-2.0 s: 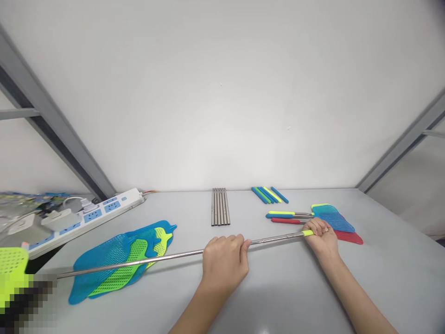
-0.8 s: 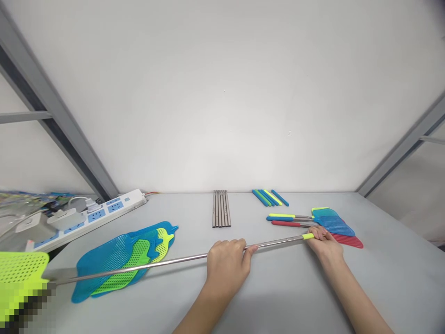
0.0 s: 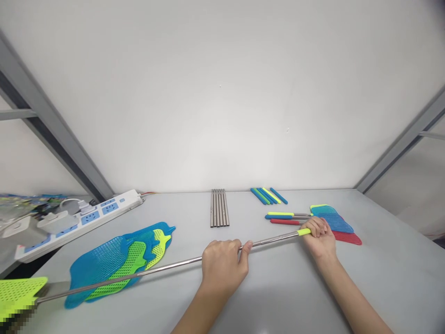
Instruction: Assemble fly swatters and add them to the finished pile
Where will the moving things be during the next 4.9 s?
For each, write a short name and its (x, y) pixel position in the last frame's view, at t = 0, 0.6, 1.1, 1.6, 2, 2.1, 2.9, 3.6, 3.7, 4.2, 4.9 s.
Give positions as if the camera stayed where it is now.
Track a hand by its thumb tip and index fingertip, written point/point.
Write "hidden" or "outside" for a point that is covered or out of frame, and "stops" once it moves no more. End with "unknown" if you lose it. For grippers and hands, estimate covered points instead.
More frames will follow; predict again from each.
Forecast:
neon yellow telescopic fly swatter: (170, 266) (170, 259) (167, 256) (163, 259) (160, 259) (162, 259) (164, 262) (171, 255) (174, 256) (198, 249) (213, 229)
left hand: (247, 242)/(238, 261) (242, 235)/(235, 254) (240, 235)/(232, 256) (242, 237)/(232, 258) (243, 238)/(232, 257) (244, 238)/(232, 257) (249, 241)/(235, 262) (248, 238)/(236, 253) (248, 239)/(236, 254) (257, 248)/(249, 249) (240, 233)/(243, 224)
right hand: (320, 221)/(325, 230) (315, 216)/(323, 219) (315, 216)/(322, 229) (310, 219)/(316, 233) (308, 220)/(315, 234) (308, 219)/(315, 233) (307, 224)/(310, 236) (309, 215)/(307, 224) (311, 217)/(307, 226) (271, 234)/(263, 242) (290, 218)/(283, 221)

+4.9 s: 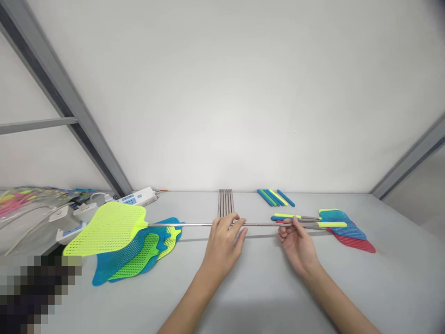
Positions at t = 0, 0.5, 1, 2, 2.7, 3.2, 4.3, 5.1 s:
neon yellow telescopic fly swatter: (219, 225) (261, 220) (283, 234) (288, 241) (302, 237) (309, 237) (302, 234) (297, 232)
left hand: (244, 230)/(248, 222) (229, 221)/(234, 222) (248, 234)/(248, 238) (256, 243)/(258, 245) (247, 236)/(251, 234) (239, 239)/(244, 242) (229, 237)/(229, 233) (235, 246)/(230, 254)
right hand: (295, 219)/(288, 221) (325, 216)/(323, 220) (288, 220)/(289, 232) (282, 225)/(281, 241) (292, 220)/(288, 235) (287, 222)/(282, 233) (287, 220)/(284, 230) (292, 217)/(290, 232)

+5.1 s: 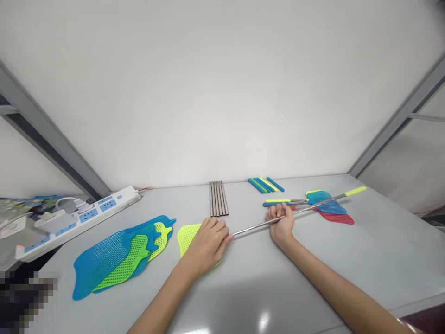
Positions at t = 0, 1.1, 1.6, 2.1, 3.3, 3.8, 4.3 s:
left hand: (231, 236)/(225, 245) (235, 239)/(229, 249) (237, 240)/(232, 251) stops

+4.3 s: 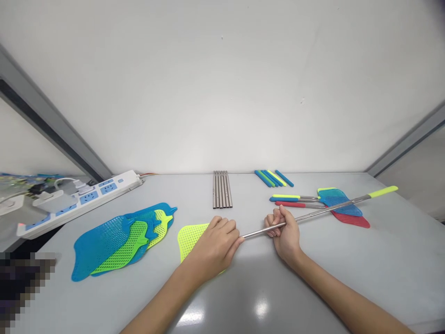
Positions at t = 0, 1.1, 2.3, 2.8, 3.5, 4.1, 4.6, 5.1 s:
neon yellow telescopic fly swatter: (300, 218) (302, 220) (298, 214) (303, 206) (306, 204) (313, 206) (311, 204) (306, 206)
left hand: (241, 238)/(233, 249) (243, 239)/(235, 249) (244, 238)/(240, 247) (245, 236)/(246, 236) (238, 227)/(237, 214) (215, 205)/(204, 194) (228, 214)/(234, 215) (234, 223)/(238, 227)
right hand: (280, 207)/(281, 225) (274, 210)/(271, 229) (262, 210)/(255, 229) (275, 201)/(270, 215) (312, 186)/(308, 195) (325, 188)/(320, 198) (328, 183)/(331, 196) (322, 184)/(327, 197)

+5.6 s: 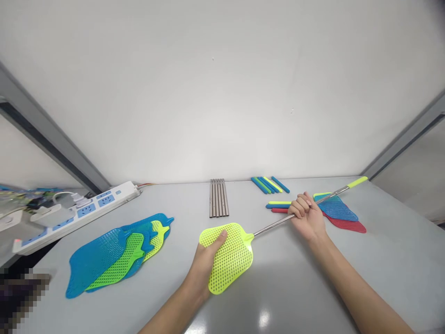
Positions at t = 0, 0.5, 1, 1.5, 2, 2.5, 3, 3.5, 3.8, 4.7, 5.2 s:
neon yellow telescopic fly swatter: (293, 215) (292, 216) (291, 216) (292, 215) (291, 215) (288, 217) (290, 216) (288, 214) (283, 214) (282, 221) (281, 222)
left hand: (228, 232)/(232, 235) (227, 232)/(230, 233) (224, 232)/(231, 227) (223, 229)/(228, 220) (223, 229)/(228, 220) (223, 229)/(228, 220) (224, 230)/(228, 220) (215, 220)/(220, 208) (212, 217)/(216, 206) (203, 214)/(210, 212) (208, 215)/(217, 214)
right hand: (306, 193)/(312, 206) (303, 194)/(309, 206) (303, 194)/(308, 207) (302, 195)/(307, 207) (301, 196)/(305, 207) (296, 198)/(301, 209) (298, 196)/(302, 208) (293, 196)/(297, 203) (295, 198)/(300, 199) (299, 205)/(308, 213) (300, 207)/(308, 213)

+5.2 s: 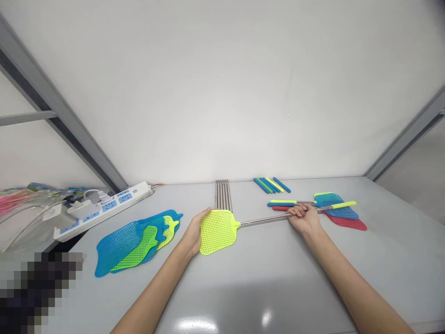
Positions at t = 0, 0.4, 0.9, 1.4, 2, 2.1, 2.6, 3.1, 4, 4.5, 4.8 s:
left hand: (213, 209)/(222, 210) (216, 211)/(227, 214) (216, 212)/(225, 213) (218, 213)/(225, 212) (218, 215)/(226, 214) (218, 215)/(226, 216) (218, 216)/(225, 218) (221, 217)/(227, 218) (223, 218)/(229, 219) (224, 218)/(229, 215) (223, 217)/(229, 215)

